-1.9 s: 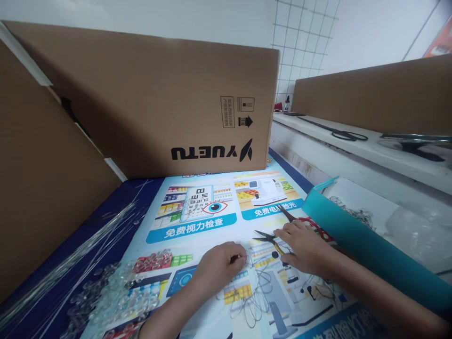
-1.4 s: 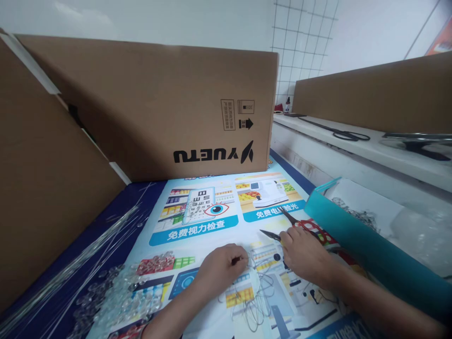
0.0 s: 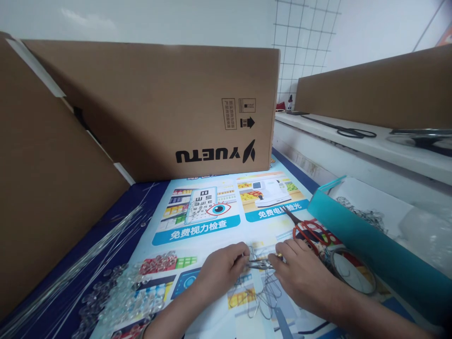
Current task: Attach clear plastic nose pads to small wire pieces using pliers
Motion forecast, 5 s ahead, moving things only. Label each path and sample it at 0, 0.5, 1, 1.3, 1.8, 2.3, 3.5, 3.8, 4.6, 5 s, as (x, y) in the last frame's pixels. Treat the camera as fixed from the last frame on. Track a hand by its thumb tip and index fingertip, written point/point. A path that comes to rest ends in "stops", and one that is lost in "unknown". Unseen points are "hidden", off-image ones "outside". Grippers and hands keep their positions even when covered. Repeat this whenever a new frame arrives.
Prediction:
yellow-handled needle-nose pliers: (269, 265) (269, 262) (268, 262) (268, 263) (267, 266) (267, 268) (269, 270) (269, 270) (263, 273) (264, 273)
looped wire piece with clear plastic bits: (254, 284) (255, 284) (255, 285) (255, 287) (256, 288) (256, 291) (257, 289) (257, 288) (255, 294) (254, 294)
right hand: (279, 269)/(273, 262) (279, 267)/(272, 259) (279, 263)/(270, 258) (279, 264)/(271, 258) (280, 270)/(275, 264) (280, 272)/(275, 265) (282, 277)/(277, 271) (282, 278)/(276, 270) (277, 283)/(270, 273) (277, 284)/(271, 274)

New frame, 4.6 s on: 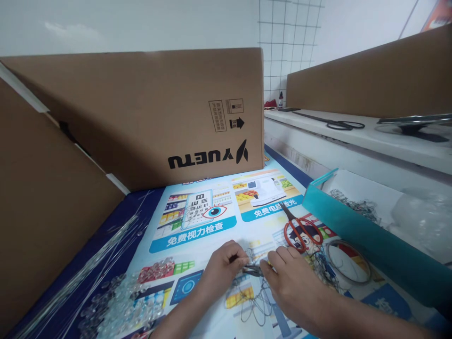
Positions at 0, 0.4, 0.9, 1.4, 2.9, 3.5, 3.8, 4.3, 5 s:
right hand: (273, 279)/(266, 270) (273, 280)/(267, 271) (279, 272)/(273, 267) stops

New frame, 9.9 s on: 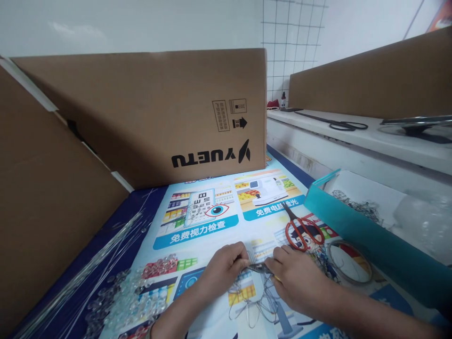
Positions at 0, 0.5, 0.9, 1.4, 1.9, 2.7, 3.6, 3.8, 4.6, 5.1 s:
yellow-handled needle-nose pliers: (265, 269) (266, 268) (264, 268) (265, 269) (264, 269) (281, 257) (278, 266) (277, 267) (274, 269) (274, 269)
left hand: (247, 260)/(245, 266) (247, 260)/(245, 266) (247, 260)/(245, 267) (247, 260)/(245, 267) (247, 260)/(245, 267) (247, 261)/(249, 267) (252, 265)/(257, 270) (252, 264)/(258, 268) (254, 263)/(259, 268) (255, 266)/(260, 269)
right hand: (275, 276)/(270, 272) (275, 275)/(270, 269) (275, 275)/(270, 272) (275, 276)/(271, 272) (276, 276)/(271, 274) (288, 263)/(285, 256) (288, 274)/(283, 266) (287, 272)/(283, 268) (284, 270)/(283, 269) (284, 271)/(283, 269)

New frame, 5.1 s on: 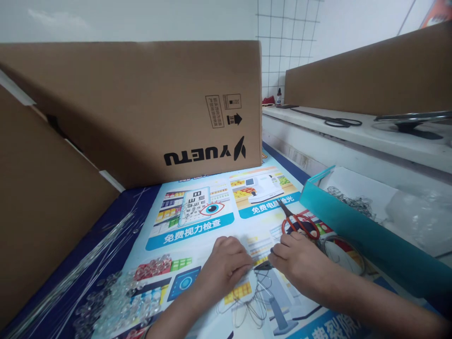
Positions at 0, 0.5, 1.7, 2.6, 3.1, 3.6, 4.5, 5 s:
yellow-handled needle-nose pliers: (269, 266) (268, 267) (277, 277) (274, 276) (273, 275) (282, 269) (266, 268) (263, 266)
left hand: (250, 263)/(255, 267) (251, 262)/(252, 268) (248, 261)/(249, 265) (248, 262)/(249, 269) (250, 260)/(247, 270) (250, 260)/(247, 269) (247, 257)/(247, 266) (244, 257)/(245, 265)
right hand: (279, 267)/(278, 266) (278, 268)/(277, 267) (286, 280)/(286, 279) (283, 279)/(284, 280) (283, 277)/(284, 278) (290, 273)/(285, 271) (275, 272)/(271, 270) (277, 276)/(270, 269)

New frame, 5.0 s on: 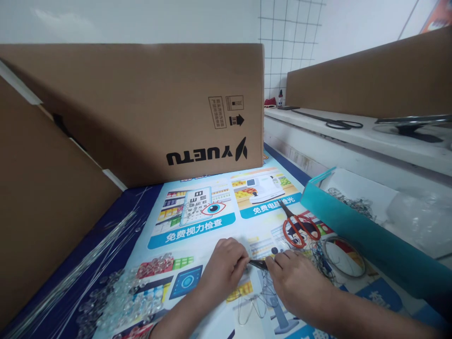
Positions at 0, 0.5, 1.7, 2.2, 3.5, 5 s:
yellow-handled needle-nose pliers: (264, 266) (269, 264) (258, 265) (257, 265) (263, 259) (275, 245)
right hand: (278, 276)/(271, 269) (276, 269)/(274, 269) (273, 280)/(268, 272) (271, 284)/(267, 274) (272, 264)/(271, 263) outside

